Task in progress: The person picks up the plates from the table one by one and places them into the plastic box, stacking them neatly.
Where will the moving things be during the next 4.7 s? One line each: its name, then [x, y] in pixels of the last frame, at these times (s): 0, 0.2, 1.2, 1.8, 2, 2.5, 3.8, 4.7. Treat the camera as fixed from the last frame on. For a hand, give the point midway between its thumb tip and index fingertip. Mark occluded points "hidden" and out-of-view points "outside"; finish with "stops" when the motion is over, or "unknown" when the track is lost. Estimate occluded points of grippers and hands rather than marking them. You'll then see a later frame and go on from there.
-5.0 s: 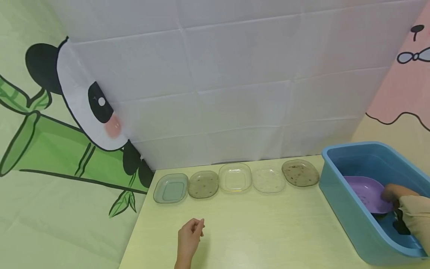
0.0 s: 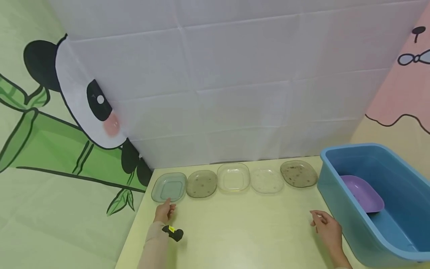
blue-tinted transparent plate: [169, 187] [168, 187] [164, 187] [172, 178] [182, 180] [206, 185] [246, 199] [252, 207]
left hand: [167, 201] [167, 200] [163, 202] [163, 198] [169, 200] [187, 203] [221, 213] [227, 219]
right hand: [304, 209] [304, 210] [304, 214] [302, 214] [301, 214] [300, 215] [293, 214] [271, 216]

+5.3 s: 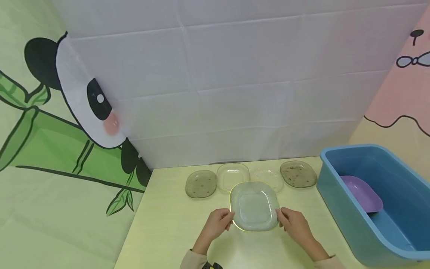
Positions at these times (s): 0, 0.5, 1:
blue-tinted transparent plate: [255, 206] [266, 193] [288, 166]
left hand: [227, 217] [224, 212] [218, 213]
right hand: [272, 215] [283, 204] [308, 182]

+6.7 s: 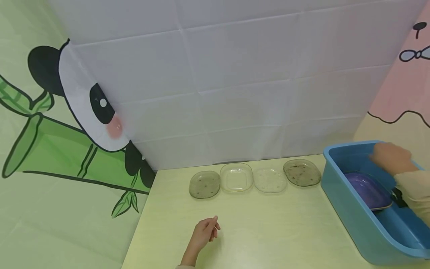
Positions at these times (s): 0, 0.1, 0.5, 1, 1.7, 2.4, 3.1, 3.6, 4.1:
left hand: [213, 223] [213, 223] [212, 223] [212, 220] [213, 212] [210, 204] [197, 194] stops

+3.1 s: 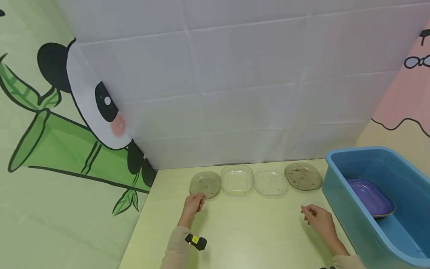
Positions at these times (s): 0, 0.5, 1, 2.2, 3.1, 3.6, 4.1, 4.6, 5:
smoky speckled transparent plate: [205, 185] [205, 185] [207, 182] [206, 182] [208, 170] [224, 174] [246, 190] [264, 212] [266, 217]
left hand: [199, 194] [199, 195] [200, 196] [199, 194] [198, 186] [208, 189] [223, 200] [237, 216] [239, 220]
right hand: [294, 207] [292, 203] [295, 206] [299, 209] [300, 210] [298, 210] [292, 211] [282, 212] [280, 217]

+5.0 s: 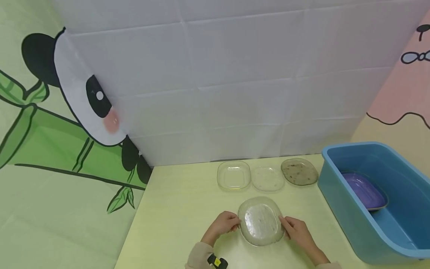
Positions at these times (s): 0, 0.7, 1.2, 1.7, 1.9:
smoky speckled transparent plate: [261, 221] [263, 222] [269, 200] [279, 169] [293, 169]
left hand: [233, 223] [236, 222] [230, 216] [225, 217] [221, 217]
right hand: [275, 222] [277, 222] [283, 204] [297, 178] [313, 177]

